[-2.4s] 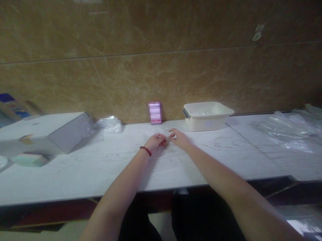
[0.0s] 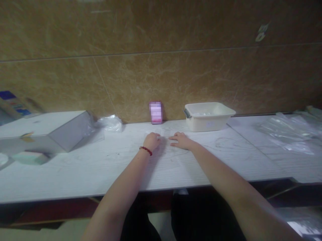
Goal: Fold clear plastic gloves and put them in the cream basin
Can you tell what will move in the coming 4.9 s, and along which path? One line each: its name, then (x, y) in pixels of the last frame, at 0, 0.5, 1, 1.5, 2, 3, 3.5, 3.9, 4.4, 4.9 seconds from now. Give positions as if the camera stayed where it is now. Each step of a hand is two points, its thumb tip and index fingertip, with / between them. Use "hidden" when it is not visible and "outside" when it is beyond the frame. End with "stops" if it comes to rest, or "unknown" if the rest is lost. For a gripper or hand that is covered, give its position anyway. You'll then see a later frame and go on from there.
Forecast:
clear plastic glove: (167, 144) (167, 144) (167, 143) (166, 143) (166, 142) (162, 148) (162, 149) (162, 150) (161, 152) (159, 153)
left hand: (160, 140)/(162, 137) (174, 151)/(172, 143) (169, 151)/(166, 142) (168, 150)/(164, 142) (165, 148)/(160, 142) (152, 156)/(154, 151) (152, 162)/(156, 157) (151, 182)/(158, 155) (152, 162)/(158, 157) (151, 165)/(158, 159)
right hand: (171, 145)/(169, 139) (171, 145)/(169, 139) (171, 147)/(168, 136) (173, 148)/(169, 132) (174, 146)/(169, 130) (175, 170)/(170, 164) (174, 166)/(172, 166) (176, 160)/(174, 160) (175, 171)/(170, 158) (172, 161)/(165, 157)

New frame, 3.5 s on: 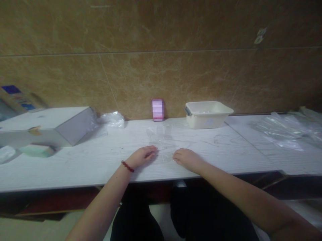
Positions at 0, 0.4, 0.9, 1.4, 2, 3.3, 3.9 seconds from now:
left hand: (155, 155)/(159, 151) (154, 173)/(161, 149) (155, 155)/(160, 151) (154, 158)/(160, 153) (153, 156)/(159, 150) (152, 139)/(152, 142) (153, 137)/(149, 134)
right hand: (175, 159)/(174, 160) (177, 153)/(175, 154) (176, 163)/(171, 152) (174, 155)/(167, 152) (174, 153)/(167, 151) (170, 139)/(171, 140) (170, 139)/(171, 139)

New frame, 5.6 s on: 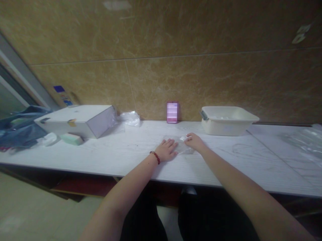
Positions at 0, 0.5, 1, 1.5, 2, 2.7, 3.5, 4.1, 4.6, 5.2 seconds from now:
clear plastic glove: (179, 145) (180, 146) (180, 145) (181, 146) (181, 145) (179, 144) (180, 145) (173, 145) (174, 144) (171, 145)
right hand: (185, 142)/(186, 137) (190, 138)/(191, 140) (187, 147)/(191, 150) (191, 146)/(186, 147) (193, 146)/(186, 144) (194, 147)/(189, 147) (191, 144)/(191, 144) (183, 147)/(181, 143) (182, 146)/(181, 142) (173, 145)/(176, 139)

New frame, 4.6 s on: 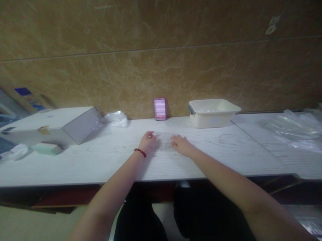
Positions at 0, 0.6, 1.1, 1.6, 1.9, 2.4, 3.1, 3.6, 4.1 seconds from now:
left hand: (155, 137)/(154, 133) (154, 138)/(156, 135) (153, 139)/(155, 134) (151, 141)/(154, 135) (155, 140)/(159, 134) (160, 144)/(161, 138) (159, 146)/(155, 138) (170, 143)/(172, 137) (165, 143)/(163, 135)
right hand: (171, 143)/(170, 138) (162, 143)/(165, 136) (161, 144)/(164, 136) (160, 144)/(163, 136) (161, 145)/(163, 136) (163, 143)/(163, 136) (165, 143)/(166, 135) (169, 145)/(167, 136) (167, 143)/(166, 135)

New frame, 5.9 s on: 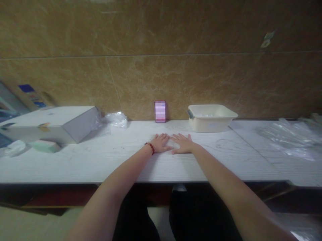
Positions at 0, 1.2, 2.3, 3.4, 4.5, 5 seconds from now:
clear plastic glove: (168, 143) (167, 144) (170, 139) (160, 138) (162, 141) (164, 143)
left hand: (172, 148)/(170, 137) (167, 156)/(169, 147) (166, 141)/(169, 142) (155, 133)/(159, 131) (155, 140)/(160, 133) (156, 137)/(157, 134)

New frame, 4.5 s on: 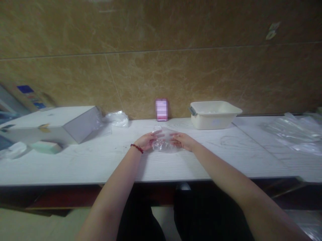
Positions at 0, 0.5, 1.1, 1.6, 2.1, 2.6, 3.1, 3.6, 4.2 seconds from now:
clear plastic glove: (165, 139) (167, 141) (167, 141) (169, 137) (168, 134) (169, 133) (169, 135) (169, 136) (168, 141)
right hand: (173, 137)/(170, 135) (176, 136)/(174, 134) (179, 139)/(177, 137) (178, 134)/(179, 129) (176, 133)/(175, 132) (173, 138)/(172, 138) (174, 137)/(173, 136) (174, 138)/(173, 137) (173, 143)/(177, 140)

